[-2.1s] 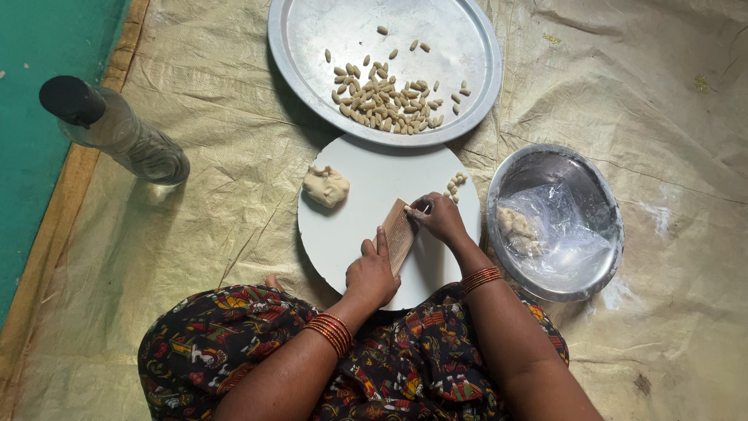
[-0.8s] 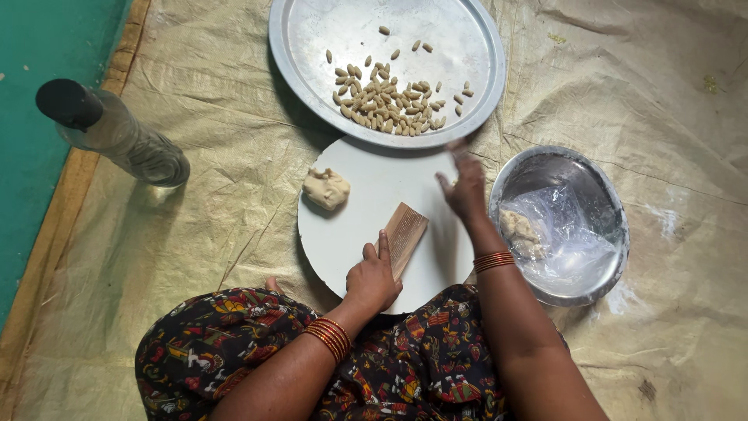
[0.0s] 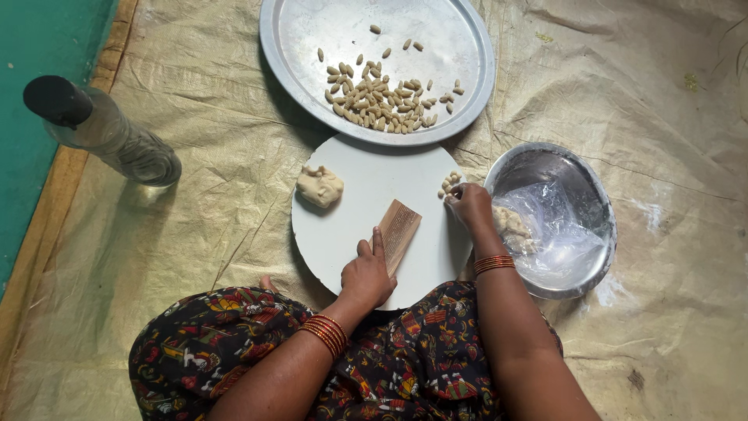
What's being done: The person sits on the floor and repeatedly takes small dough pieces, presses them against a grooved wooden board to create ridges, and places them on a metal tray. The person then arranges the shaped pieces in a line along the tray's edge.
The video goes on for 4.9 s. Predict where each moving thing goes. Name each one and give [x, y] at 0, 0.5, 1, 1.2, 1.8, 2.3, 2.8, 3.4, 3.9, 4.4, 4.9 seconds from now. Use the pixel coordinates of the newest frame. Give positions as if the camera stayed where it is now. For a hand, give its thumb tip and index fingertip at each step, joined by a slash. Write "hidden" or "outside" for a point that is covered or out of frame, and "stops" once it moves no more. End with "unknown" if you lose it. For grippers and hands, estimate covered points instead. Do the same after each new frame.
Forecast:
small dough piece: [450, 198] [439, 191] [404, 221] [399, 225] [404, 212] [403, 210] [440, 169] hidden hidden hidden hidden
small dough piece: hidden hidden hidden hidden hidden hidden hidden [447, 188] [451, 192] [438, 194] [421, 204]
right hand: [447, 198]/[452, 194] [441, 194]/[439, 190] [404, 223]/[408, 220] [399, 226]/[406, 225] [405, 207]/[420, 212] [405, 213]/[412, 210] [439, 171]/[438, 167] [444, 188]/[453, 189] [447, 199]/[453, 194] [436, 197]/[437, 191] [420, 205]/[421, 201]

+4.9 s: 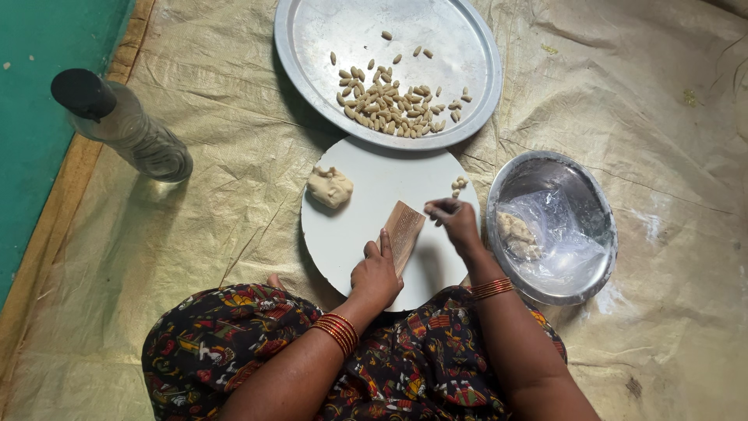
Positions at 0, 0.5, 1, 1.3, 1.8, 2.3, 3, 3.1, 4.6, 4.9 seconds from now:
small dough piece: [428, 207] [405, 231] [407, 225] [409, 217] [412, 213] [413, 210] hidden hidden hidden hidden
small dough piece: hidden [447, 202] [447, 202] hidden hidden hidden [446, 202] [447, 201] [412, 222] [413, 220]
right hand: [427, 208]/[428, 204] [405, 232]/[409, 230] [407, 221]/[428, 216] [412, 213]/[429, 211] [416, 203]/[419, 210] [415, 212]/[420, 210] [445, 204]/[447, 200] [444, 201]/[447, 195] [413, 217]/[427, 220] [415, 209]/[424, 217]

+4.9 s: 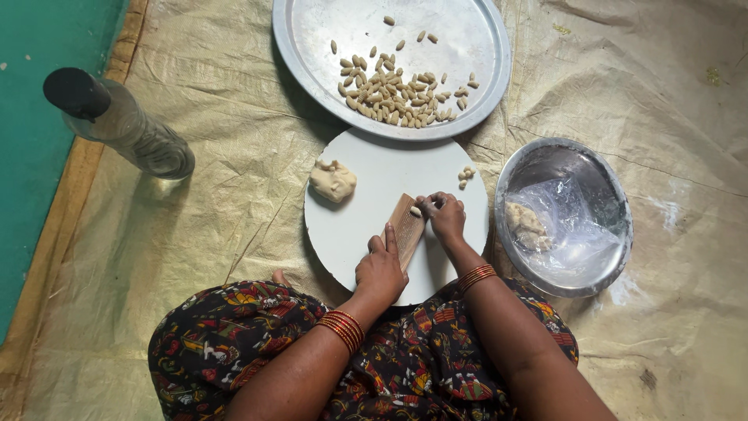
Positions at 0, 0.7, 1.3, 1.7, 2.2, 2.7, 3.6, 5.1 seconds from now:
small dough piece: [462, 185] [462, 185] [462, 185] [451, 191] [451, 196] [413, 221] [415, 210] [416, 211]
right hand: [417, 200]/[426, 207] [420, 202]/[425, 200] [472, 167]/[473, 161] [451, 194]/[452, 189] [448, 197]/[448, 194] [414, 223]/[419, 219] [418, 206]/[433, 209] [418, 218]/[421, 208]

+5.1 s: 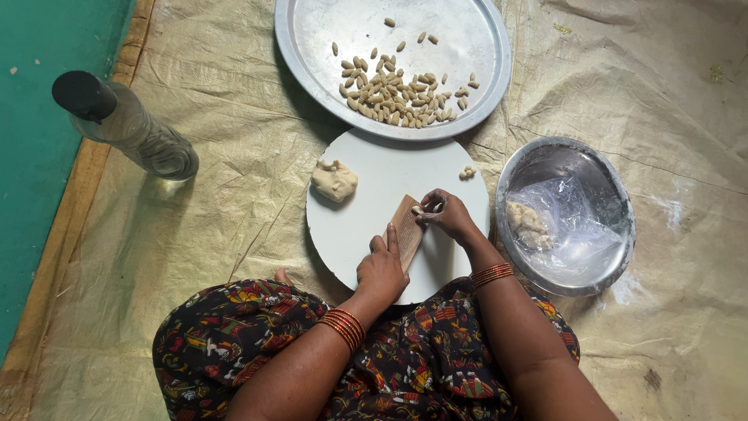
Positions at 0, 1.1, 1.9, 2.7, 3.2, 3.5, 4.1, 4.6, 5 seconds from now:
small dough piece: hidden hidden [464, 194] [441, 200] [410, 225] [410, 219] [419, 209] [422, 206] [446, 76]
right hand: [418, 217]/[422, 208] [470, 186]/[467, 165] [466, 197]/[464, 188] [442, 203]/[441, 199] [413, 221]/[425, 215] [409, 219]/[432, 210] [423, 200]/[435, 204] [420, 205]/[425, 203] [443, 180]/[441, 177]

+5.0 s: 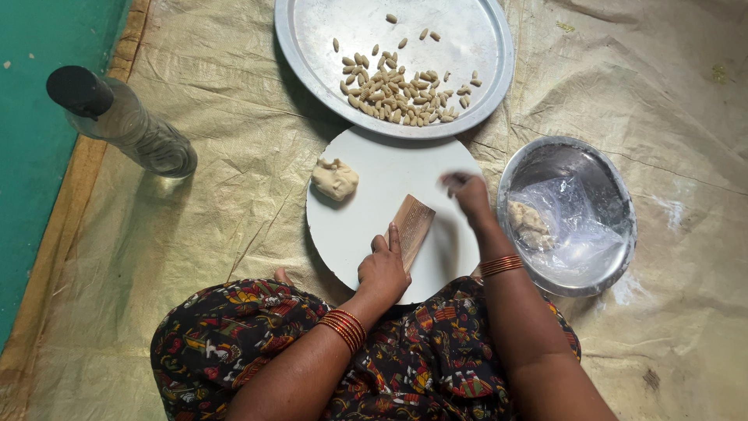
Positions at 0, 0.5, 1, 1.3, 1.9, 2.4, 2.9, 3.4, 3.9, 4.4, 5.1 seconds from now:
small dough piece: hidden [465, 190] [467, 192] [471, 195] [469, 185] [470, 185] [455, 191] [415, 223] [413, 221] [415, 216] [418, 211]
right hand: [443, 179]/[440, 176] [463, 188]/[467, 183] [466, 200]/[468, 187] [469, 197]/[468, 191] [465, 191]/[466, 181] [471, 187]/[470, 178] [454, 194]/[454, 190] [414, 225]/[422, 220] [409, 220]/[431, 215] [416, 207]/[434, 208] [418, 211]/[425, 211]

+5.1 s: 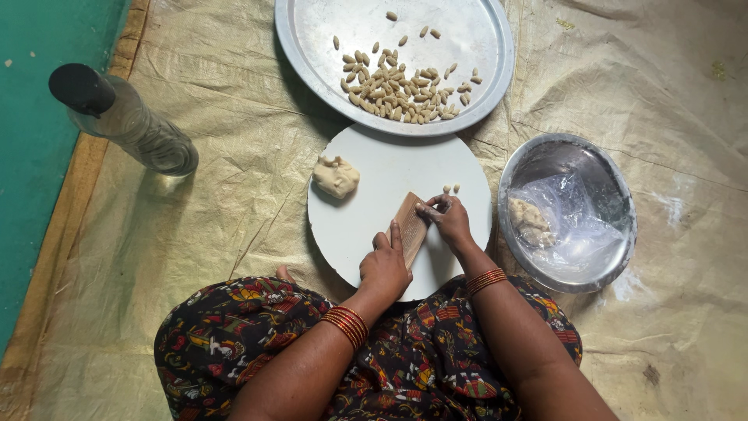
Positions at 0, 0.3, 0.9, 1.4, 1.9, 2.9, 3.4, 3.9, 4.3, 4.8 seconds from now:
small dough piece: [456, 188] [456, 188] [454, 190] [453, 192] [447, 197] [418, 215] [422, 206] [423, 205] hidden hidden
right hand: [420, 208]/[427, 208] [431, 200]/[427, 202] [439, 187]/[437, 175] [454, 196]/[453, 191] [446, 198]/[445, 195] [417, 213]/[435, 212] [423, 199]/[436, 205] [422, 208]/[426, 200] [474, 150]/[471, 144] [443, 191]/[445, 185]

